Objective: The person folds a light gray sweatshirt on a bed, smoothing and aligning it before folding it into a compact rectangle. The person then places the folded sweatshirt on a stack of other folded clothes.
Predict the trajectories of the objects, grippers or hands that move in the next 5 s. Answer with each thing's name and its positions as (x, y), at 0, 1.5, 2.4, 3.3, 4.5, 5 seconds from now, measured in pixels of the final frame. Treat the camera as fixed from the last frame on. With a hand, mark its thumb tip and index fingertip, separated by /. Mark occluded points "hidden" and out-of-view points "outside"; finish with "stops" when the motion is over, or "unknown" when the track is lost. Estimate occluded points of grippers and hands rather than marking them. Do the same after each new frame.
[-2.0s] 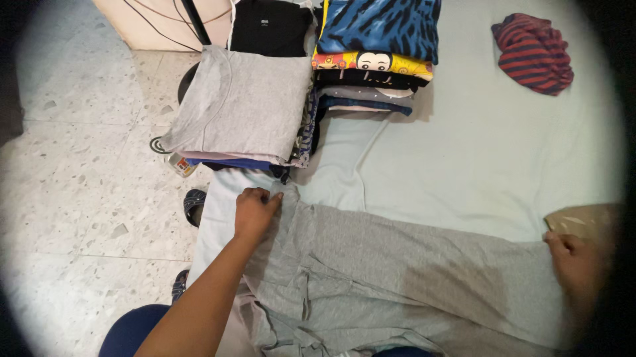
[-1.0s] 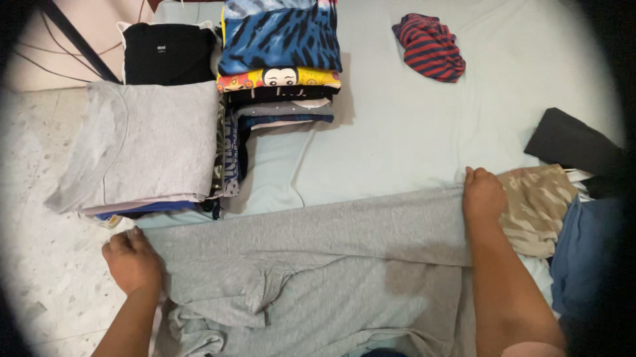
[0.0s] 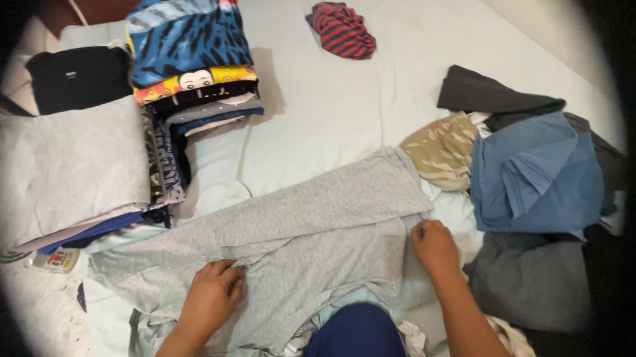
light gray sweatshirt: (288, 253) (341, 245) (361, 251) (329, 229) (318, 241) (332, 240)
left hand: (237, 285)/(239, 273) (396, 164)/(392, 145) (391, 169)/(397, 143) (403, 181)/(396, 157) (373, 206)/(360, 175) (358, 209)/(339, 180)
right hand: (412, 231)/(418, 227) (436, 221)/(442, 217) (470, 256)/(477, 249) (400, 157)/(394, 143) (378, 180)/(380, 159) (400, 171)/(409, 152)

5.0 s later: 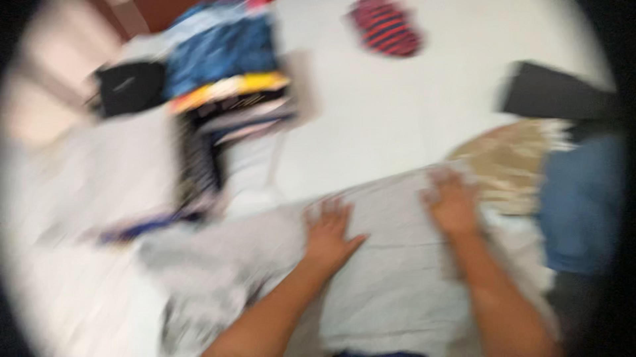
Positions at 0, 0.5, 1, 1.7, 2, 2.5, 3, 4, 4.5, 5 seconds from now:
light gray sweatshirt: (338, 268) (312, 287) (294, 299) (286, 294) (287, 300) (282, 309) (277, 318) (304, 283) (299, 292) (290, 291)
left hand: (365, 237)/(346, 204) (236, 263)/(225, 244) (160, 280)/(138, 261) (156, 276)/(136, 257) (162, 274)/(144, 254) outside/(181, 356) outside (165, 285)/(161, 265) (159, 306)/(163, 289) (200, 291)/(193, 262)
right hand: (419, 193)/(430, 171) (307, 230)/(307, 206) (294, 236)/(296, 210) (254, 270)/(255, 259) outside (228, 346)/(232, 324) outside/(208, 318) (236, 256)/(250, 230) (234, 270)/(225, 251) (215, 279)/(195, 259)

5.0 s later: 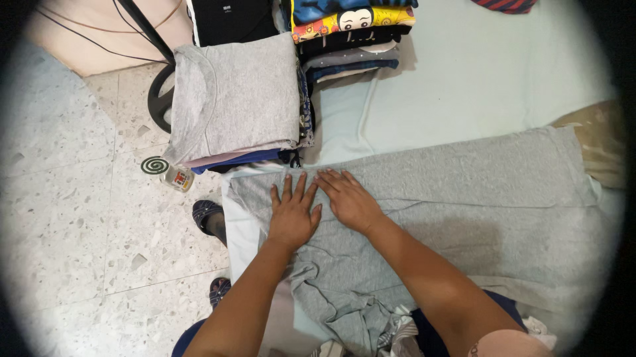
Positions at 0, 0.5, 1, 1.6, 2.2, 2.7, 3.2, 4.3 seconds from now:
light gray sweatshirt: (412, 220) (413, 222) (412, 219) (406, 222) (416, 224) (430, 222) (433, 229) (404, 221)
left hand: (319, 209)/(313, 182) (277, 221)/(281, 210) (278, 223)/(282, 216) (315, 210)/(291, 178) (315, 214)/(290, 180) (366, 333)/(364, 287) (262, 284)/(266, 270) unknown
right hand: (334, 200)/(318, 179) (339, 200)/(331, 181) (341, 199)/(333, 186) (335, 210)/(334, 181) (336, 213)/(336, 183) (364, 243)/(361, 224) (363, 353)/(353, 340) (578, 295)/(572, 258)

